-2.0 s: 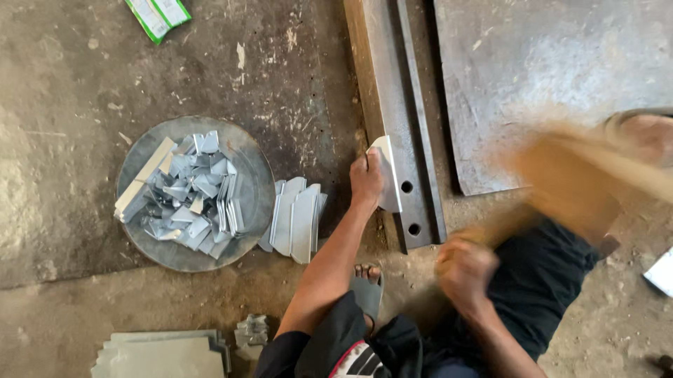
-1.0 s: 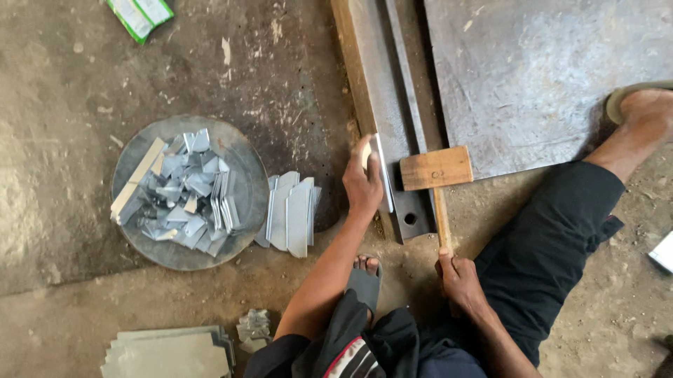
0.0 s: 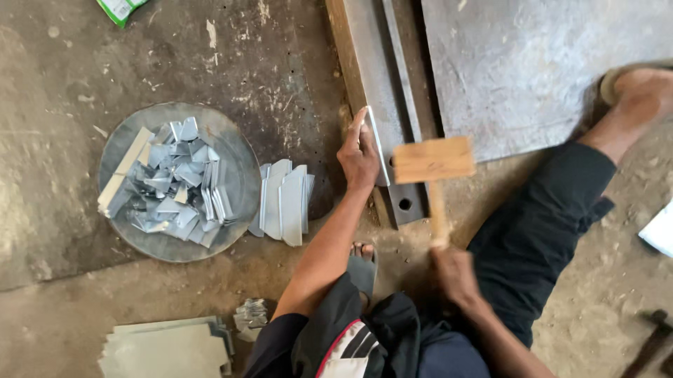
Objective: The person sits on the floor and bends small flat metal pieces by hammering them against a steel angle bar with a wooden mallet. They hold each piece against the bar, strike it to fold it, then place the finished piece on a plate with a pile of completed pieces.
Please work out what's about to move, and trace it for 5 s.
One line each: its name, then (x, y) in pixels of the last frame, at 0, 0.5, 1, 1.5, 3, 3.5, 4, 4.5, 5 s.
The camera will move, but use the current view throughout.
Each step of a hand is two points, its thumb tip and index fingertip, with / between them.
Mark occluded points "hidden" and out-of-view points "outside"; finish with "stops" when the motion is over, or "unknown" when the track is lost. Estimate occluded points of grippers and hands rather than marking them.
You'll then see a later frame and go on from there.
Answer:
wooden mallet: (433, 165) (554, 181) (422, 152) (544, 105) (426, 160) (549, 157) (426, 172) (424, 170) (497, 189)
left hand: (364, 127)/(361, 107) (365, 124)/(361, 106) (364, 126)/(361, 106) (364, 120)/(360, 100) (364, 146)/(358, 126) stops
right hand: (456, 242)/(446, 260) (468, 259)/(453, 268) (437, 228)/(441, 246) (473, 195)/(452, 214) (439, 235)/(431, 258) (474, 247)/(460, 252) (440, 247)/(436, 275) (433, 240)/(439, 264) (442, 255)/(440, 264)

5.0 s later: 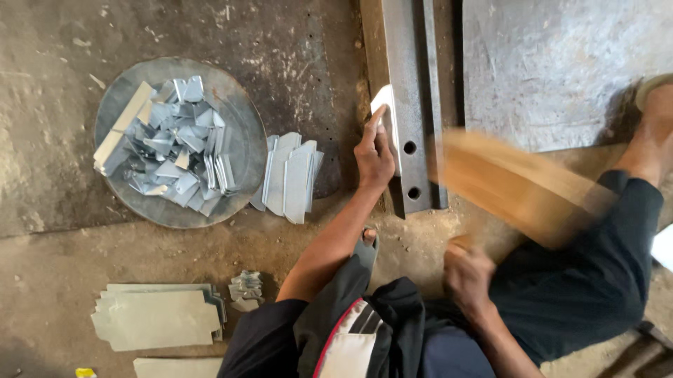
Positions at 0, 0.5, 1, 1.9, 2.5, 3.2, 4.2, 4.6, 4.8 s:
wooden mallet: (515, 189) (497, 150) (483, 164) (522, 144) (437, 154) (617, 106) (503, 75) (522, 90) (466, 113)
left hand: (381, 127)/(382, 106) (381, 125)/(381, 104) (383, 125)/(382, 102) (384, 127)/(385, 100) (371, 86)/(368, 71) (379, 73)/(372, 65) (378, 73)/(370, 63) (375, 72)/(367, 63) (370, 72)/(366, 63)
right hand: (450, 248)/(446, 256) (465, 236)/(454, 247) (451, 237)/(443, 257) (463, 230)/(448, 255) (440, 227)/(440, 252) (508, 185)/(479, 197) (477, 162)/(460, 187) (467, 169)/(452, 193) (453, 196)/(443, 222)

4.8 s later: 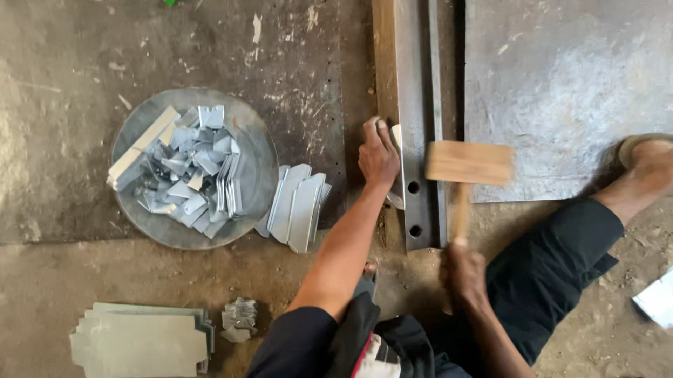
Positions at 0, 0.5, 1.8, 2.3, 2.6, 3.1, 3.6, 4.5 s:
wooden mallet: (468, 168) (447, 198) (491, 201) (490, 198) (489, 198) (470, 189) (490, 178) (521, 229)
flat grey metal piece: (397, 166) (398, 166) (422, 188) (393, 182) (386, 184) stops
left hand: (384, 125)/(380, 117) (383, 128)/(383, 125) (409, 189)/(415, 182) (383, 165)/(378, 168) (377, 159)/(374, 165) (381, 155)/(392, 158) (383, 153)/(390, 156) (383, 153)/(387, 155)
right hand: (454, 242)/(444, 266) (450, 269)/(443, 294) (456, 254)/(449, 276) (446, 252)/(444, 277) (446, 256)/(445, 277) (453, 266)/(444, 280) (458, 255)/(447, 264) (461, 289)/(450, 312)

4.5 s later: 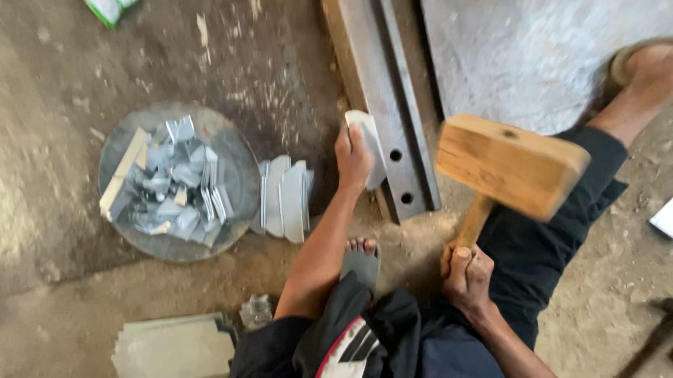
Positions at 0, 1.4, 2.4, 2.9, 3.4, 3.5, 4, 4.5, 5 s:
wooden mallet: (507, 170) (487, 130) stops
flat grey metal piece: (367, 150) (361, 224) (344, 227) (350, 220) (355, 214) (354, 211) (350, 219) (357, 225) (357, 205)
flat beige metal piece: hidden (328, 195) (247, 172) (247, 172) (247, 172) hidden hidden hidden hidden
flat grey metal piece: hidden hidden (339, 221) (323, 213) (276, 205) (280, 202) hidden hidden hidden
flat grey metal piece: hidden hidden hidden hidden (343, 220) (341, 216) (279, 196) hidden hidden
flat grey metal piece: hidden hidden hidden hidden hidden hidden hidden (287, 195) (268, 191)
left hand: (355, 125)/(362, 125) (336, 195)/(339, 196) (325, 199)/(321, 196) (301, 189)/(302, 187) (261, 170)/(240, 155) (270, 174)/(241, 159) (262, 179)/(239, 165) (271, 180)/(268, 174) (349, 187)/(357, 190)
right hand: (455, 242)/(450, 266) (367, 241)/(373, 241) (357, 247)/(360, 242) (359, 242)/(358, 238) (363, 235)/(368, 240) (362, 234)/(366, 237) (362, 234)/(366, 234) (365, 237)/(370, 238) (386, 228)/(391, 225)

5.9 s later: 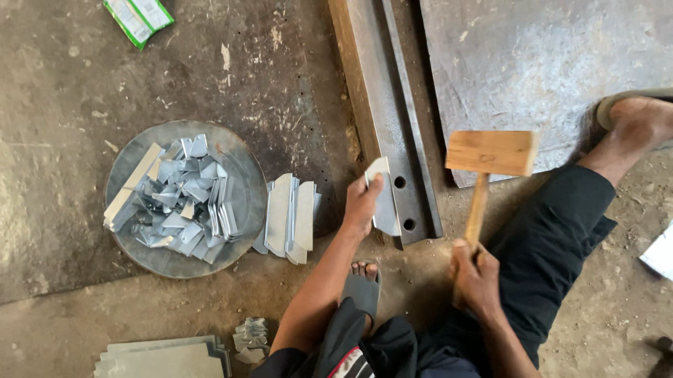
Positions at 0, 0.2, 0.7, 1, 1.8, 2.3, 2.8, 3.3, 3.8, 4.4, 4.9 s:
wooden mallet: (489, 158) (450, 159) (421, 143) (436, 143) (450, 179) (442, 212) (448, 167) (433, 141) (406, 126) (416, 147) (411, 182)
flat grey metal piece: (384, 196) (378, 181) (379, 179) (379, 180) (377, 173) stops
left hand: (378, 175)/(386, 177) (367, 159)/(371, 176) (367, 158)/(373, 172) (367, 159)/(375, 164) (365, 152)/(371, 166) (363, 152)/(368, 168) (365, 148)/(369, 164) (365, 145)/(371, 158) (366, 147)/(370, 160) stops
right hand: (460, 244)/(454, 255) (449, 237)/(438, 257) (439, 222)/(430, 248) (434, 232)/(429, 256) (439, 259)/(437, 284) (438, 283)/(435, 296) (438, 250)/(436, 269) (435, 224)/(433, 251) (428, 216)/(430, 237) (433, 237)/(436, 257) (437, 263)/(440, 280)

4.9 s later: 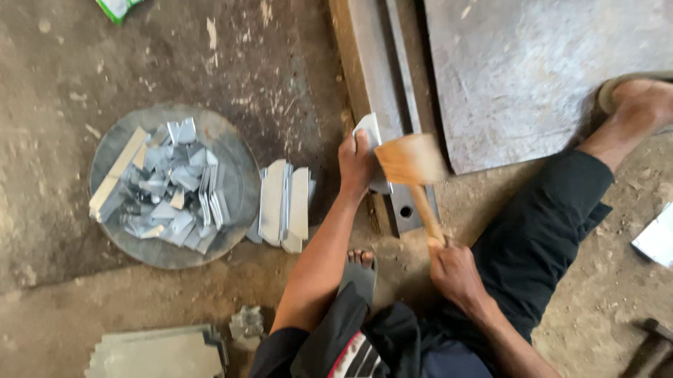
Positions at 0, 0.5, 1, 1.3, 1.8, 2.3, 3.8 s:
wooden mallet: (411, 165) (431, 199) (425, 183) (428, 182) (436, 169) (442, 130) (488, 149)
flat grey metal piece: (372, 151) (374, 154) (372, 155) (373, 154) (374, 154) (373, 154) (292, 108)
flat grey metal piece: (271, 202) (271, 202) (271, 202) (271, 202) (271, 202) (271, 202) (274, 182)
left hand: (361, 133)/(370, 138) (361, 133)/(367, 147) (362, 133)/(366, 144) (363, 133)/(366, 146) (361, 132)/(365, 145) (362, 129)/(366, 142) (280, 194)/(254, 175)
right hand: (437, 247)/(440, 263) (436, 265)/(442, 280) (437, 261)/(432, 285) (438, 262)/(430, 284) (435, 247)/(434, 275) (431, 214)/(427, 240) (468, 203)/(459, 217)

